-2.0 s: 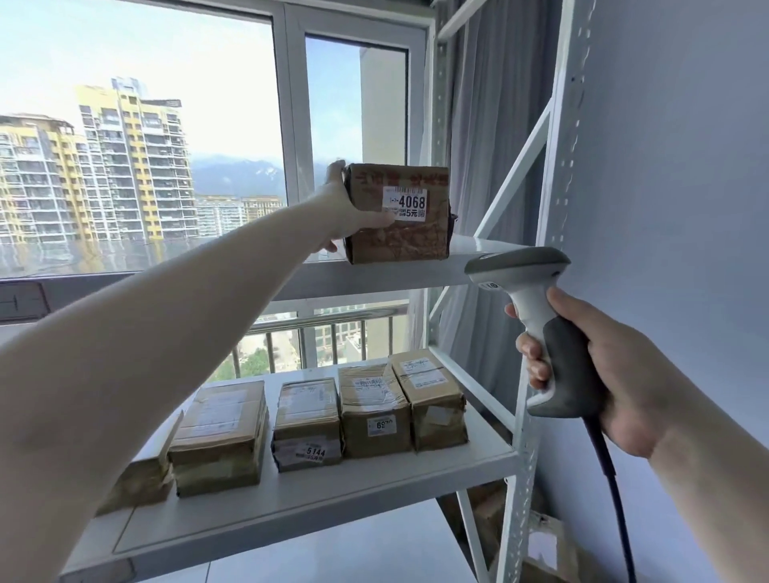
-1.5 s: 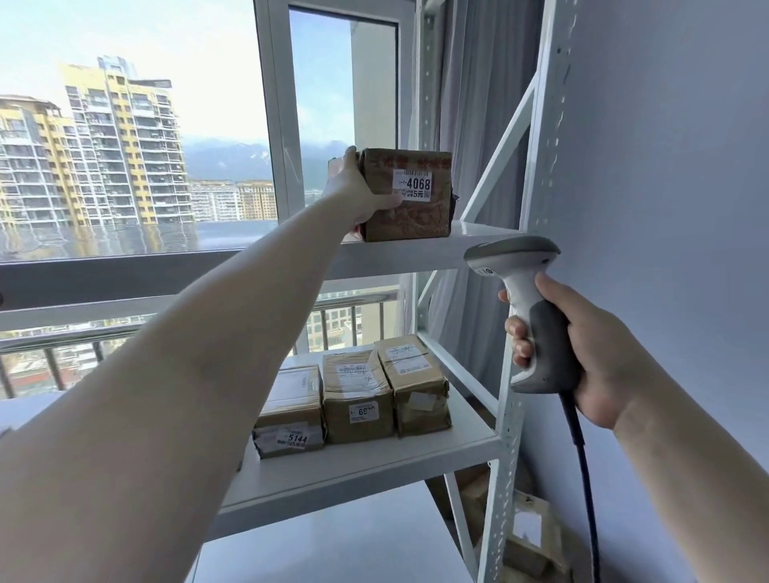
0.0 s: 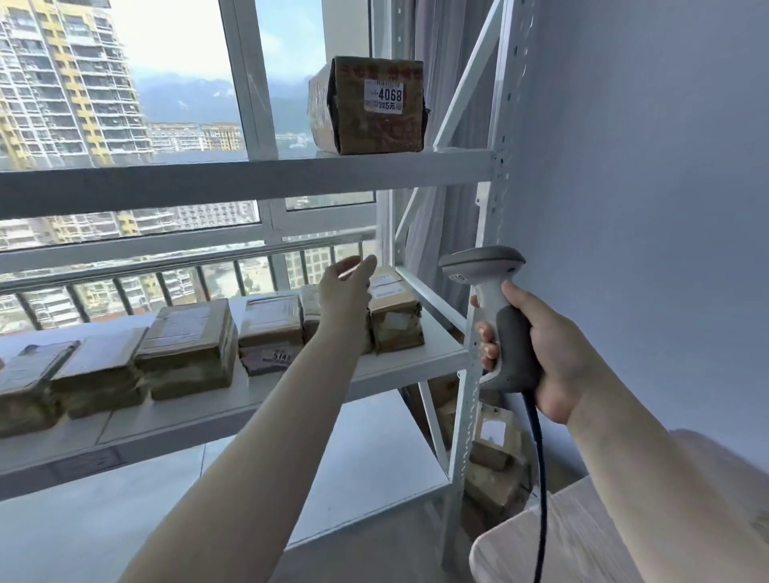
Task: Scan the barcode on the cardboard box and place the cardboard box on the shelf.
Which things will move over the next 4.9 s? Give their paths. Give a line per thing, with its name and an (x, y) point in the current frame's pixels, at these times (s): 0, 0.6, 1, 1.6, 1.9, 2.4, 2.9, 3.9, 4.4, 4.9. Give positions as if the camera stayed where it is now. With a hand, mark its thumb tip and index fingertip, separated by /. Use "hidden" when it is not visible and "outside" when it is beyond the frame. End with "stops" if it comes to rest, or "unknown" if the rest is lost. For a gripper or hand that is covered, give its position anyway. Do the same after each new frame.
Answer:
gray and white barcode scanner: (501, 317) outside hidden hidden hidden hidden hidden hidden hidden hidden
left hand: (373, 261)/(363, 261) (511, 574)/outside outside unknown
right hand: (494, 282)/(475, 305) outside unknown

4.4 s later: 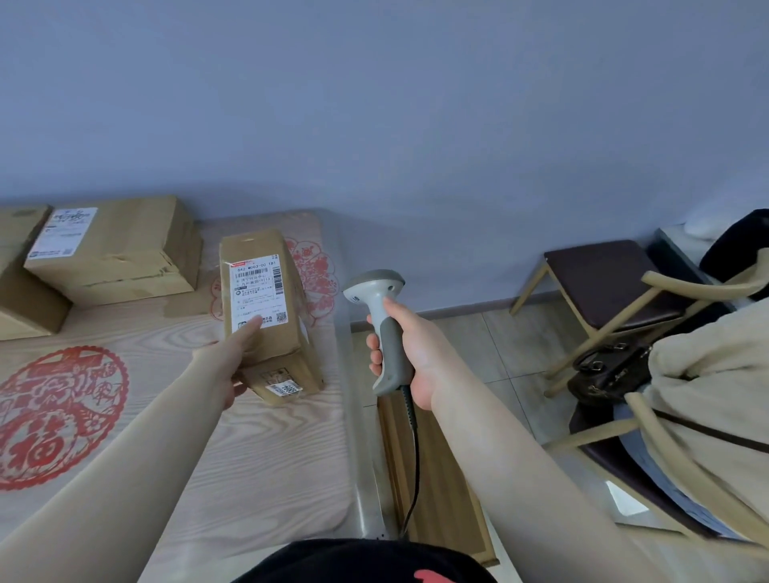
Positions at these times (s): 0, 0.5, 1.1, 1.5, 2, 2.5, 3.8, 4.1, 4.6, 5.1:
gray and white barcode scanner: (386, 331) (372, 330) (373, 332) (362, 316) (330, 309) (335, 313) (231, 378) (71, 491) outside hidden
narrow cardboard box labeled 6085: (268, 313) (269, 311) (271, 312) (286, 312) (280, 299) (284, 295) (122, 368) outside outside hidden
left hand: (262, 312)/(244, 339) (272, 321)/(264, 330) (273, 324)/(267, 328) (297, 337)/(278, 330) (296, 332)/(266, 312) (300, 330)/(269, 309) (134, 404)/(94, 400) outside outside unknown
right hand: (381, 298)/(363, 322) (369, 300)/(350, 323) (368, 300)/(348, 324) (358, 282)/(339, 309) (319, 276)/(308, 302) (322, 282)/(306, 303) (208, 346)/(201, 372) (29, 460)/(29, 496) outside unknown

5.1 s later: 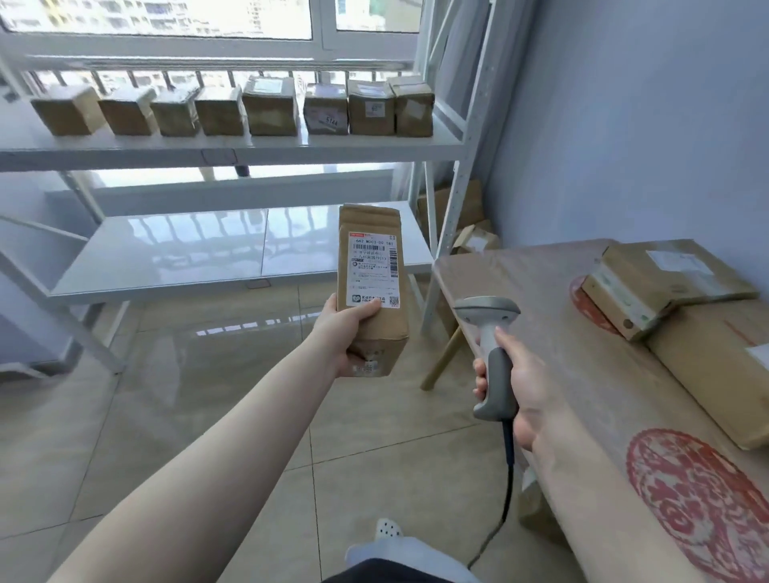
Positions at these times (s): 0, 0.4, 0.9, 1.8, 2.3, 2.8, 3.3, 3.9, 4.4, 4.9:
gray and white barcode scanner: (494, 356) (458, 225) (411, 104) outside outside outside outside outside outside (405, 141)
narrow cardboard box labeled 6085: (373, 288) (343, 176) outside outside outside outside outside outside outside outside
left hand: (382, 304)/(368, 293) (352, 195)/(339, 191) (306, 8)/(301, 24) outside unknown
right hand: (491, 328)/(478, 350) (455, 201)/(446, 223) (407, 76)/(397, 100) outside outside outside outside outside outside (412, 120)/(400, 136)

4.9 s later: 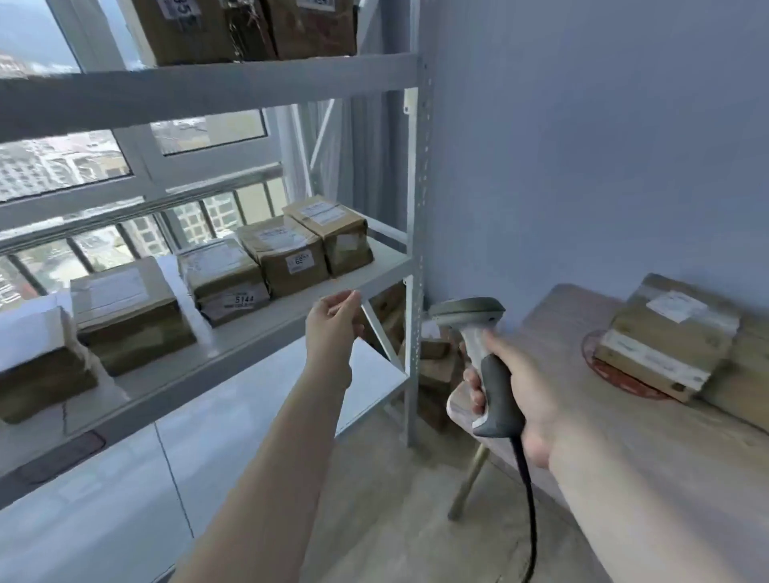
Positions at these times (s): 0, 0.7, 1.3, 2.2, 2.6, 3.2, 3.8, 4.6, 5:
gray and white barcode scanner: (485, 365) outside hidden outside outside hidden hidden hidden hidden
left hand: (356, 293)/(354, 296) outside outside outside unknown
right hand: (476, 328)/(468, 358) outside unknown

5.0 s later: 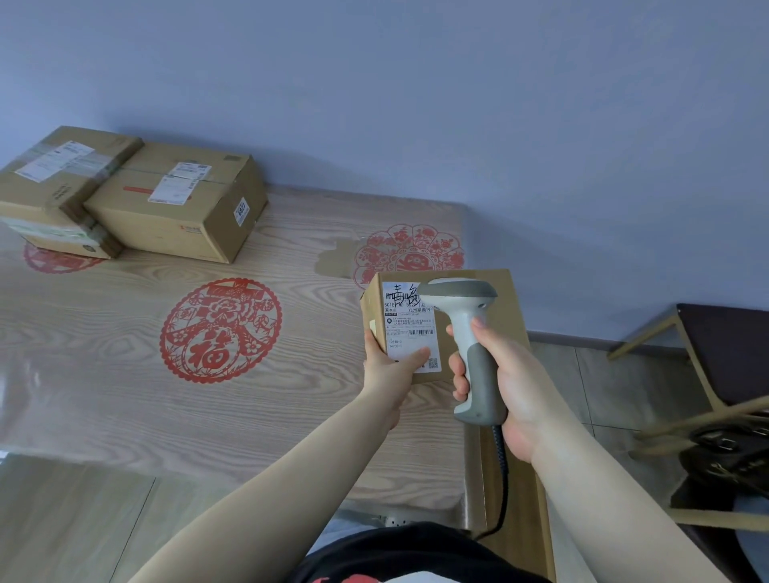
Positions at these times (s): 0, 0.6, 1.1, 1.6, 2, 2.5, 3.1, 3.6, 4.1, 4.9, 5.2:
gray and white barcode scanner: (472, 349) (468, 357) (469, 352) (450, 349) (357, 353) outside outside outside hidden hidden hidden
wide cardboard box with handwriting on its label: (442, 327) (436, 331) (432, 327) (386, 318) (274, 346) outside outside outside hidden hidden hidden
left hand: (432, 351)/(397, 328) (431, 354)/(384, 333) (428, 347)/(383, 328) (382, 346)/(341, 331) (265, 380)/(227, 368) outside outside outside unknown
right hand: (467, 316)/(443, 337) (459, 323)/(438, 343) (461, 317)/(437, 337) (441, 314)/(418, 333) (343, 320)/(327, 339) outside outside outside unknown

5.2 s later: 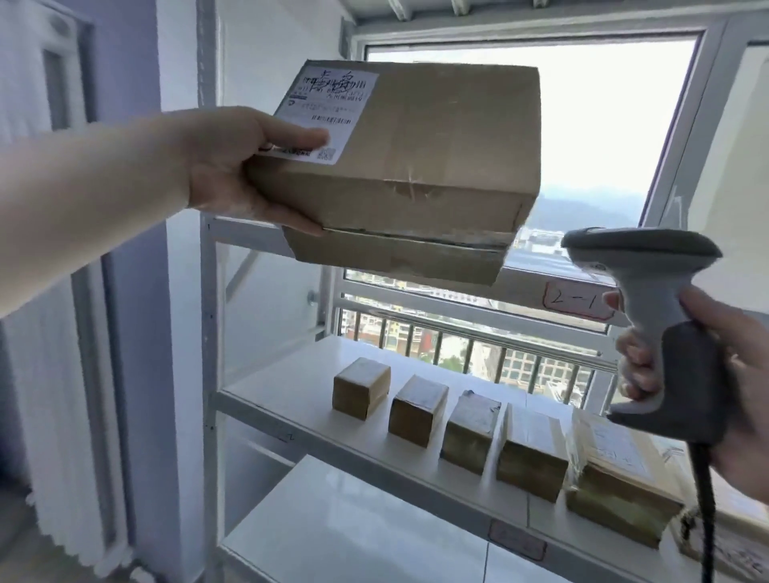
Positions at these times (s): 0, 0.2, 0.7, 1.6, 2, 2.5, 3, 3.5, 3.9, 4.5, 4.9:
gray and white barcode scanner: (648, 347) (600, 294) (496, 264) (587, 289) outside outside outside outside outside hidden hidden
wide cardboard box with handwriting on its label: (399, 168) (384, 161) (373, 200) (491, 193) (665, 228) (719, 241) (721, 243) (718, 243) (718, 243) hidden hidden
left hand: (329, 150)/(328, 152) (341, 130)/(328, 144) (336, 131)/(316, 165) (464, 180)/(433, 156) (643, 208)/(593, 179) (690, 223)/(636, 193) (692, 224)/(621, 188) (703, 199)/(626, 183) outside/(749, 422) unknown

